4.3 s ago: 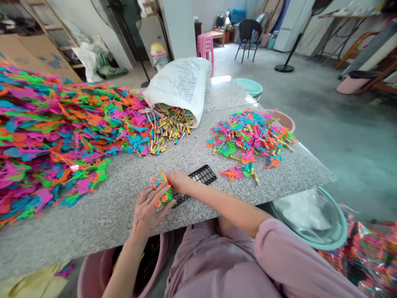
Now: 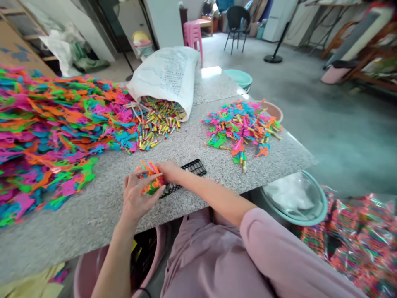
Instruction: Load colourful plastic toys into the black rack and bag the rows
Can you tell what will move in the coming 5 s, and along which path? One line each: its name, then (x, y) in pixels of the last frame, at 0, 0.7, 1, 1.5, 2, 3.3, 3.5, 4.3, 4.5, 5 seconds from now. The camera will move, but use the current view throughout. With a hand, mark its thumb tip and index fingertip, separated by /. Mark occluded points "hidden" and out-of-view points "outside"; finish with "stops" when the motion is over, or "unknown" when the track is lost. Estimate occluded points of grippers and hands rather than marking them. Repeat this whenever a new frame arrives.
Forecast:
pink and orange toy: (238, 148) (236, 155) (207, 170) (173, 182) (163, 183) hidden hidden hidden hidden hidden
green and blue toy: (239, 158) (239, 158) (239, 158) (239, 158) (239, 158) (160, 172) (159, 172) (154, 169) stops
green and teal toy: (216, 142) (216, 142) (216, 142) (216, 142) (216, 142) (216, 142) (216, 142) (181, 171) (177, 180) (167, 179)
right hand: (159, 179)/(156, 175) (243, 159)/(244, 158) (197, 181)/(202, 172) (173, 192)/(174, 188) (171, 186)/(169, 187) (166, 175)/(163, 173) unknown

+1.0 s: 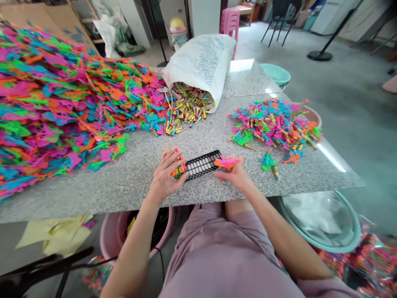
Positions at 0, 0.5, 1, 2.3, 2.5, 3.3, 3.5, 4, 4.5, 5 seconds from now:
pink and orange toy: (228, 163) (191, 168) (183, 166) hidden hidden hidden hidden hidden hidden hidden
green and blue toy: (269, 163) (269, 163) (269, 163) (183, 155) (183, 155) (181, 151) (181, 151) (181, 151) hidden hidden
green and teal toy: (242, 138) (242, 138) (242, 138) (242, 138) (242, 138) (203, 159) (197, 167) (188, 164) stops
orange and blue toy: (293, 157) (293, 157) (293, 157) (293, 157) (293, 157) (293, 157) (293, 157) (293, 157) (292, 154) (278, 173)
right hand: (217, 172)/(222, 164) (190, 177)/(191, 174) (189, 171)/(187, 172) (185, 160)/(183, 158) unknown

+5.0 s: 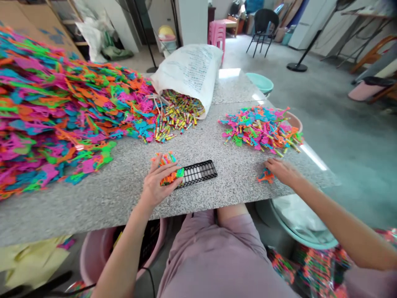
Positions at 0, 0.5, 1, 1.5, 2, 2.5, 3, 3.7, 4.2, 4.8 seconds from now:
orange and blue toy: (267, 176) (193, 159) (181, 161) (185, 164) (198, 155) (211, 149) stops
left hand: (180, 178)/(180, 169) (178, 180)/(180, 169) (179, 178)/(180, 167) (180, 178)/(179, 169) (179, 181)/(178, 166) (175, 180)/(177, 166) (173, 180)/(177, 166) (171, 185)/(176, 167) (173, 182)/(178, 169) (175, 184)/(180, 170)
right hand: (271, 167)/(266, 169) (184, 169)/(183, 166) (180, 169)/(177, 165) (183, 170)/(179, 167) (200, 161)/(197, 159) (180, 185)/(181, 180) (182, 186)/(181, 183) (181, 188)/(178, 186) (178, 188)/(177, 186) (181, 192)/(179, 189)

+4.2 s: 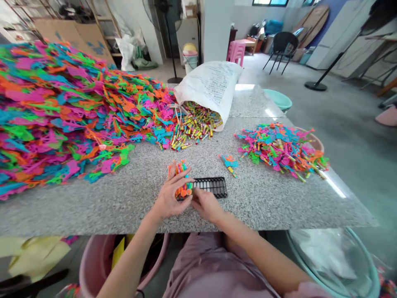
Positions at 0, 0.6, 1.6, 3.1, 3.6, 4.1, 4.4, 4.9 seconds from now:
orange and blue toy: (230, 163) (230, 163) (230, 165) (192, 168) (191, 168) (191, 168) (191, 168) hidden
pink and green toy: hidden hidden hidden hidden (240, 154) (230, 170) (208, 184) (194, 186)
right hand: (191, 200)/(190, 198) (193, 205)/(192, 202) (234, 174)/(233, 167) (188, 177)/(186, 176) (243, 157)/(242, 155) (222, 178)/(223, 179) (200, 196)/(201, 194) (197, 192)/(195, 189)

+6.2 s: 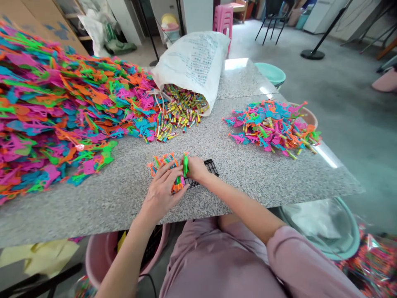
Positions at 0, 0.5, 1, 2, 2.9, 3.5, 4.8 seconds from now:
bright green toy: (185, 166) (177, 160) (177, 160) (177, 160) (177, 160) hidden hidden
blue and pink toy: (239, 138) (239, 138) (238, 143) (186, 180) (183, 182) stops
pink and green toy: hidden hidden hidden (262, 154) (220, 168) (183, 160) (179, 159)
left hand: (186, 184)/(186, 176) (185, 182)/(187, 172) (185, 182)/(187, 174) (183, 184)/(187, 165) (186, 186)/(186, 178) (184, 185)/(189, 174) (185, 185)/(189, 178)
right hand: (182, 169)/(181, 166) (201, 163)/(196, 155) (246, 138)/(242, 134) (188, 182)/(187, 181) (213, 168)/(212, 167) (181, 167)/(181, 166) (244, 170)/(251, 169)

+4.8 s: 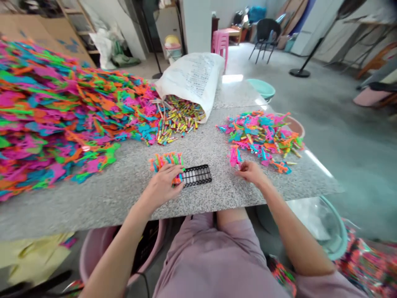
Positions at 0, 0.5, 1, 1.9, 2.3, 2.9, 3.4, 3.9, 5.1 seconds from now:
magenta toy: (235, 157) (198, 168) (193, 173) (181, 175) stops
orange and blue toy: (266, 162) (266, 162) (266, 162) (266, 162) (242, 169) (206, 150) (183, 163) (184, 161) (183, 159)
right hand: (236, 170)/(242, 169) (190, 183)/(193, 180) (187, 183)/(189, 183) (262, 167)/(257, 163) (246, 162)/(242, 159) (201, 166)/(206, 165) (183, 169)/(182, 168) (184, 167)/(183, 168) (280, 162)/(283, 166)

